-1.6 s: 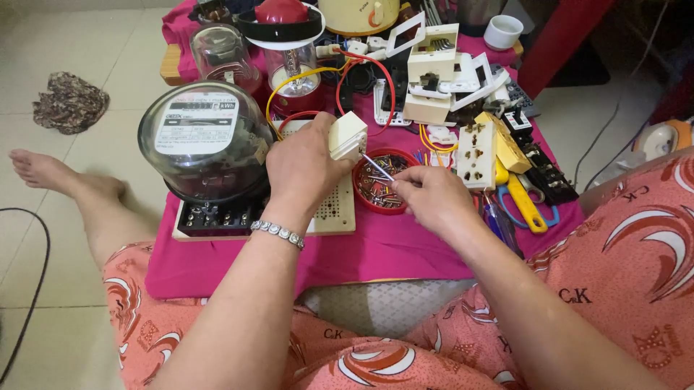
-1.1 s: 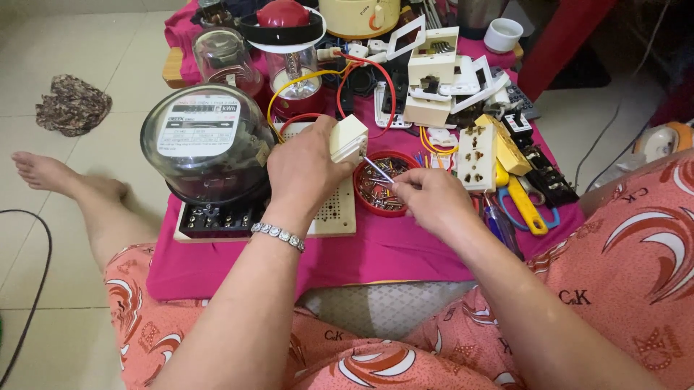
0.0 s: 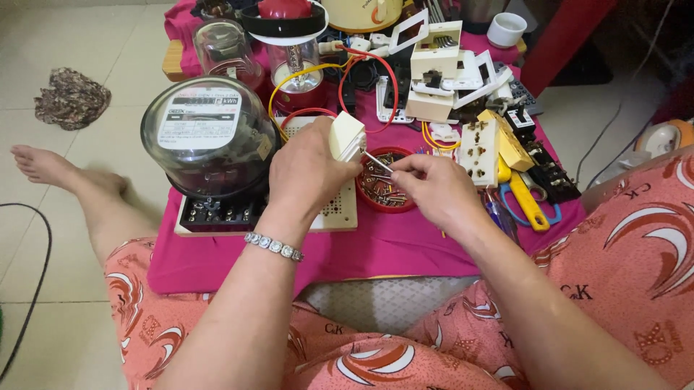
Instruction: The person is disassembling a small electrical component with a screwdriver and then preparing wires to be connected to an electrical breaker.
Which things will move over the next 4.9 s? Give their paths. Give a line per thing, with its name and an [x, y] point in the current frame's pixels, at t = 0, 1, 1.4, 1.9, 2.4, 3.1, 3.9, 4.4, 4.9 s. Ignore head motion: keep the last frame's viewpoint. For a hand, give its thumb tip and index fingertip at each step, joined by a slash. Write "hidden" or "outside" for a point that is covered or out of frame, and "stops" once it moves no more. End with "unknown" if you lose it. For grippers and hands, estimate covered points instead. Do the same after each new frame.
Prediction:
red-handled screwdriver: [385, 167] [387, 167] [380, 162] [374, 161] [377, 160] [377, 158] [375, 156] [378, 161] [382, 165]
left hand: [356, 166]/[337, 134] [374, 171]/[339, 147] [365, 166]/[332, 143] [365, 164]/[332, 141] [367, 166]/[341, 139] [369, 164]/[344, 141] [371, 162]/[347, 141] [370, 166]/[346, 143] [369, 169]/[347, 144]
right hand: [399, 181]/[391, 174] [400, 180]/[392, 172] [393, 170]/[384, 170] [379, 170]/[375, 165] [381, 172]/[377, 169] [383, 168]/[379, 163] [380, 162]/[376, 156] [378, 159]/[379, 152] [378, 158]/[377, 167]

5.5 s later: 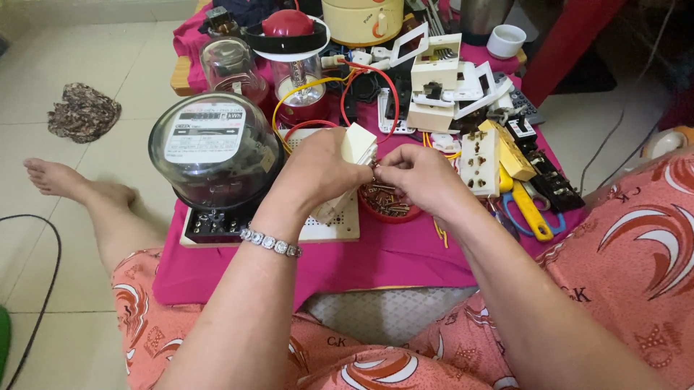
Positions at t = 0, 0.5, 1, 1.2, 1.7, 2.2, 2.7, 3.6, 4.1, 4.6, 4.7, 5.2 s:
red-handled screwdriver: [380, 168] hidden hidden hidden [399, 160] [396, 160] [399, 162] [399, 163] [403, 164] stops
right hand: [378, 174]/[381, 172] [380, 167]/[381, 181] [381, 163]/[381, 177] [380, 159]/[384, 172] [376, 172]/[381, 170] [382, 169]/[383, 174] [380, 177]/[385, 172] [385, 172]/[384, 174] [386, 178]/[389, 172] [390, 170]/[390, 171] [386, 176]/[391, 168] [391, 170]/[390, 178]

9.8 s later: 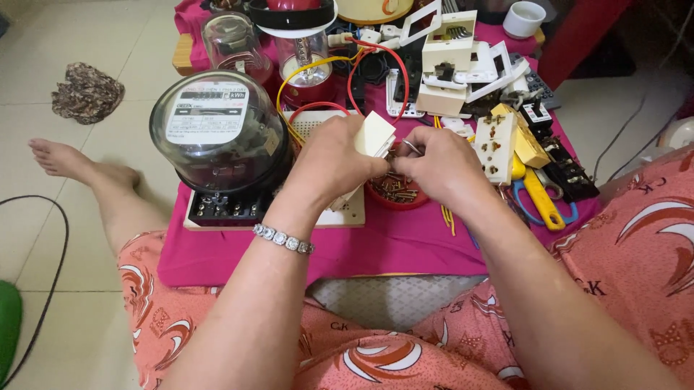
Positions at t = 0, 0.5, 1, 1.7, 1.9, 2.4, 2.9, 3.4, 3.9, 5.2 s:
cream plastic switch box: [374, 138] [367, 131] [342, 135] [340, 125] [342, 122] [347, 118] [374, 119] [392, 135] [386, 154] [353, 130]
red-handled screwdriver: [412, 147] [413, 147] [413, 164] [456, 170] [448, 162] [429, 145] [433, 180] [458, 170] [453, 156] [422, 185]
left hand: [386, 171]/[368, 141] [381, 165]/[365, 139] [346, 108]/[331, 106] [333, 91]/[316, 104] [329, 88]/[312, 102] [335, 100]/[314, 111] [377, 108]/[312, 101] [396, 148]/[361, 106] [396, 174]/[371, 114] [360, 111]/[342, 121]
right hand: [398, 169]/[402, 163] [403, 163]/[402, 159] [422, 180]/[417, 176] [466, 87]/[458, 79] [446, 111]/[436, 114] [429, 140]/[417, 135] [410, 125]/[408, 141] [420, 133]/[421, 127] [414, 152]/[413, 136] [433, 194]/[416, 174]

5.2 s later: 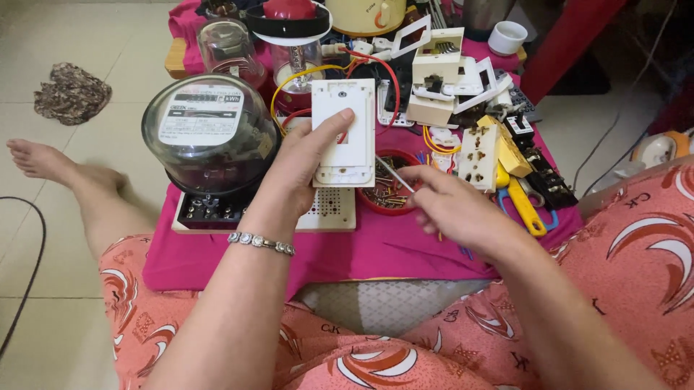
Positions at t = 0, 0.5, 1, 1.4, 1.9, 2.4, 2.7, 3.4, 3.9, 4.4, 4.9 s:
cream plastic switch box: [344, 133] [344, 128] [338, 126] [339, 127] [340, 126] [347, 114] [353, 120] [356, 121] [359, 120] [351, 125] [344, 134]
red-handled screwdriver: [410, 188] [428, 188] [428, 189] [430, 189] [433, 189] [435, 199] [430, 196] [429, 196] [430, 195] [423, 201] [433, 190]
left hand: [352, 114]/[333, 125] [358, 142]/[326, 105] [355, 141]/[320, 104] [354, 143]/[321, 105] [354, 143]/[322, 105] [353, 139]/[331, 90] [357, 147]/[339, 95] [360, 145]/[343, 100] [362, 146]/[346, 103] [355, 146]/[343, 111] [359, 137]/[339, 116]
right hand: [420, 198]/[404, 178] [430, 206]/[426, 176] [438, 204]/[425, 177] [442, 206]/[428, 177] [442, 204]/[430, 177] [448, 197]/[423, 178] [440, 203]/[422, 178] [437, 209]/[421, 185] [442, 206]/[433, 182] [427, 222]/[413, 192] [444, 207]/[426, 181]

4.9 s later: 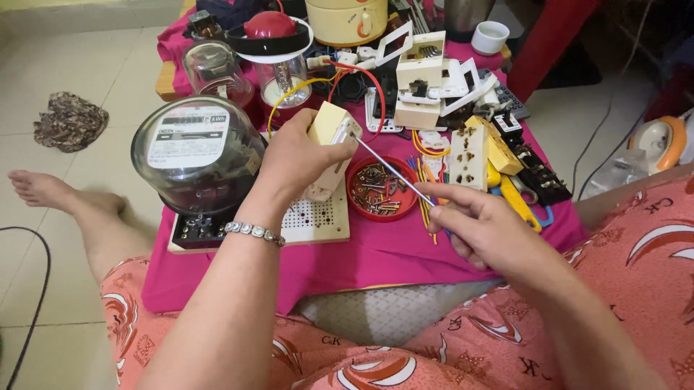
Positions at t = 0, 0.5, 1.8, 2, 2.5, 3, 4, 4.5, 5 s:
cream plastic switch box: [333, 147] [328, 164] [320, 185] [320, 185] [326, 176] [330, 172] [335, 181] stops
left hand: [348, 150]/[327, 130] [346, 153]/[333, 142] [351, 166]/[334, 162] [352, 164]/[337, 156] [354, 159]/[338, 150] [359, 155]/[344, 147] [360, 161]/[349, 154] [365, 163]/[355, 156] [364, 162]/[355, 155]
right hand: [437, 214]/[418, 189] [441, 212]/[418, 194] [447, 217]/[435, 223] [442, 217]/[432, 220] [441, 216]/[436, 211] [437, 199]/[434, 200] [439, 209]/[431, 201] [435, 205]/[429, 200] [435, 205]/[422, 198]

